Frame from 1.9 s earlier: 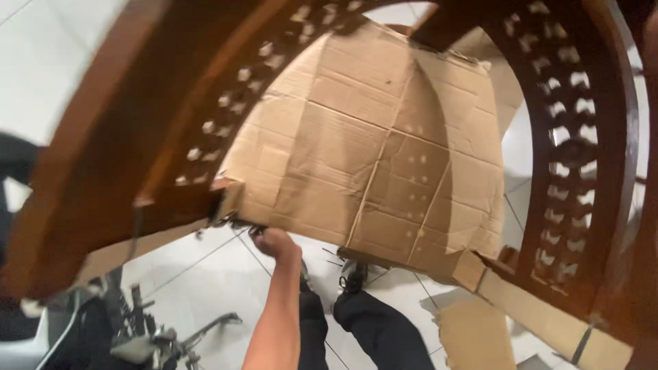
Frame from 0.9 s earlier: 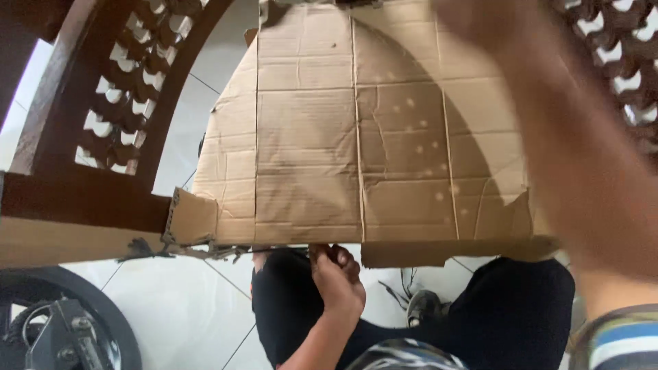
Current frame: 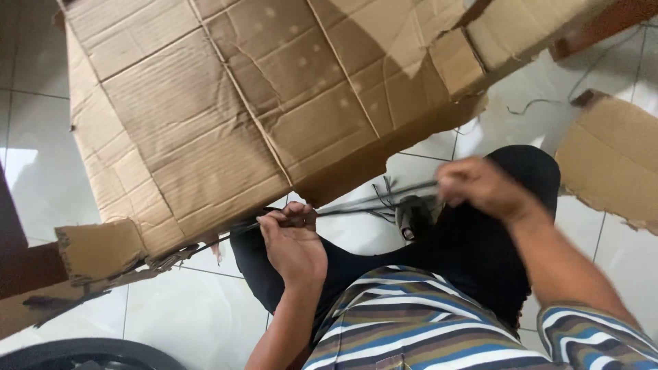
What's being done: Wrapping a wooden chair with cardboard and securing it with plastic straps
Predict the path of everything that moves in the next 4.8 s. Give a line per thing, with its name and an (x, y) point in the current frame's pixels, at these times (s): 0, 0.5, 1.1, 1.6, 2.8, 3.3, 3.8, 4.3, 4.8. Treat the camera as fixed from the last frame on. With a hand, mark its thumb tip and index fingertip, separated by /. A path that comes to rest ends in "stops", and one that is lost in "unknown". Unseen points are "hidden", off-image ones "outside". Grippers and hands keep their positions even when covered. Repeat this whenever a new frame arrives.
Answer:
black plastic strap: (365, 200) (435, 168) (479, 140) (500, 128) (587, 96) (576, 92) (578, 83) (587, 100) (542, 69)
left hand: (257, 218)/(279, 218) (282, 209)/(301, 200) (399, 171)/(399, 119) (441, 134)/(430, 130) (521, 133)/(512, 127) (523, 130)/(513, 148) (521, 128)/(523, 142) (527, 155)/(539, 134) (448, 125)/(438, 71)
right hand: (437, 184)/(439, 197) (553, 132)/(554, 135) (561, 106)/(569, 114) (571, 121)/(573, 134) outside outside/(650, 39) (534, 114)/(511, 118) (564, 112)/(545, 121) (530, 80)/(522, 93)

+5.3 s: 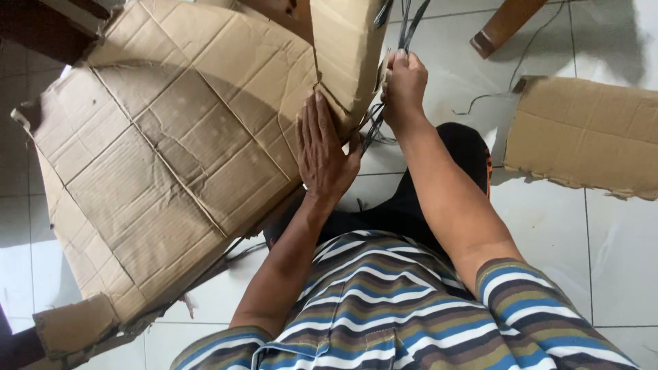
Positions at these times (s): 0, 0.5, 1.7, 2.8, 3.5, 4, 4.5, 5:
black plastic strap: (404, 43) (368, 142) (303, 75) (294, 101) (307, 106) (314, 110) (295, 104) (267, 96)
left hand: (356, 135)/(319, 98) (337, 139)/(316, 91) (259, 72)/(271, 83) (258, 123)/(267, 133) (280, 141)/(280, 147) (285, 155)/(281, 158) (258, 150)/(254, 149) (215, 154)/(236, 155)
right hand: (400, 54)/(389, 64) (384, 57)/(381, 73) (371, 79)/(371, 90) (376, 123)/(371, 139) (387, 125)/(380, 125) (418, 91)/(417, 97) outside (392, 118)/(384, 116)

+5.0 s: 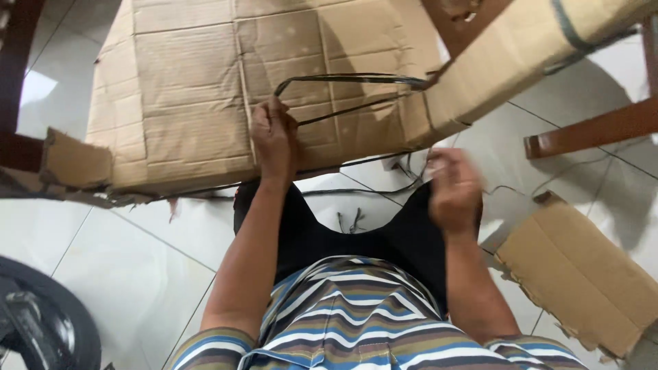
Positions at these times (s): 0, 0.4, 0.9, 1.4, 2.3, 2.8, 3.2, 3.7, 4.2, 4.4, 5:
black plastic strap: (344, 79) (300, 91) (271, 59) (226, 97) (228, 43) (227, 57) (216, 85) (222, 81) (210, 87) (215, 86) (207, 84)
left hand: (271, 98)/(286, 110) (225, 103)/(236, 119) (218, 116)/(225, 122) (221, 113)/(227, 124) (228, 101)/(239, 107) (234, 94)/(249, 101) (221, 95)/(231, 101) (185, 91)/(188, 87) (205, 93)/(224, 96) (198, 94)/(208, 99) (191, 99)/(214, 95)
right hand: (435, 161)/(430, 155) (351, 109)/(352, 75) (310, 52)/(317, 57) (224, 77)/(224, 75) (251, 51)/(257, 52) (240, 74)/(247, 80) (231, 101)/(241, 109) (246, 90)/(250, 103) (241, 93)/(234, 103) (224, 92)/(233, 106) (215, 87)/(227, 106)

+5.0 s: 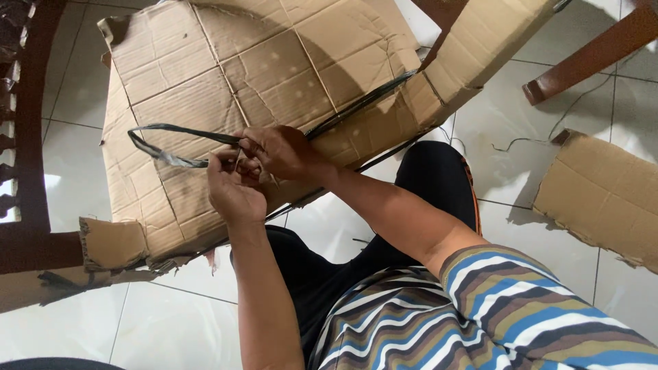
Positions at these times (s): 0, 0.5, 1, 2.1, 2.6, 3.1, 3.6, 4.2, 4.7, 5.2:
black plastic strap: (226, 139) (235, 141) (232, 143) (208, 145) (199, 145) (180, 156) (220, 140) (186, 147) (192, 154) (203, 133)
left hand: (210, 156)/(230, 147) (218, 148)/(231, 135) (211, 147)/(224, 131) (222, 190)/(212, 175) (201, 180)/(210, 172) (184, 150)/(211, 153) (175, 155)/(197, 146) (194, 144)/(218, 139) (194, 147)/(209, 137) (210, 168)/(206, 158)
right hand: (240, 141)/(252, 155) (254, 149)/(262, 149) (247, 148)/(260, 148) (214, 143)/(231, 143) (213, 149)/(224, 148) (202, 162)/(207, 155) (236, 132)/(245, 139) (218, 142)/(227, 139) (229, 152)/(243, 148) (210, 134)/(226, 136)

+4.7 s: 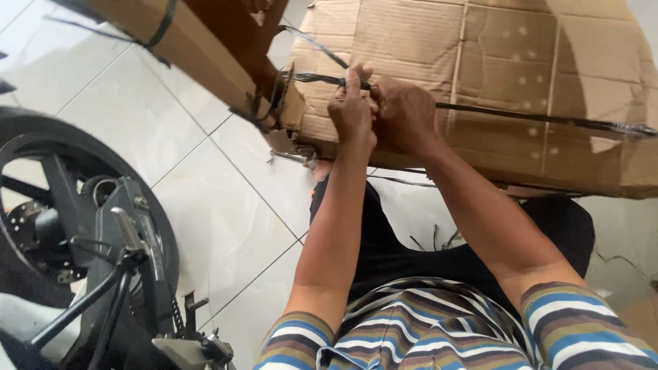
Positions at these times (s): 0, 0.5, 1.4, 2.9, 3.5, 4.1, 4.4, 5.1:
black plastic strap: (342, 76) (355, 64) (416, 98) (425, 97) (406, 91) (454, 79) (433, 104) (435, 99)
left hand: (350, 71)/(366, 72) (355, 99)/(356, 88) (291, 182)/(300, 174) (233, 118)/(242, 112) (255, 139)/(266, 142) (273, 146)/(280, 154) (278, 162)/(289, 172) (285, 162)/(296, 176)
right hand: (373, 97)/(386, 102) (361, 69)/(369, 80) (353, 75)/(363, 91) (349, 77)/(353, 79) (420, 95)/(428, 86) (503, 81)/(508, 72) (420, 162)/(409, 156) (490, 255)/(466, 259)

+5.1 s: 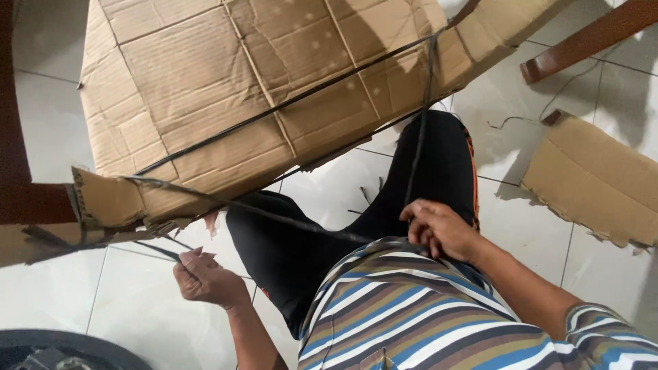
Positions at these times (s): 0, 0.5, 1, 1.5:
black plastic strap: (278, 109) (272, 109) (255, 112) (240, 121)
left hand: (182, 258)/(202, 262) (194, 259)/(220, 253) (202, 256)/(228, 248) (212, 252)/(233, 245)
right hand: (415, 206)/(401, 219) (387, 195)/(386, 192) (392, 126)/(399, 132) (352, 221)/(345, 195)

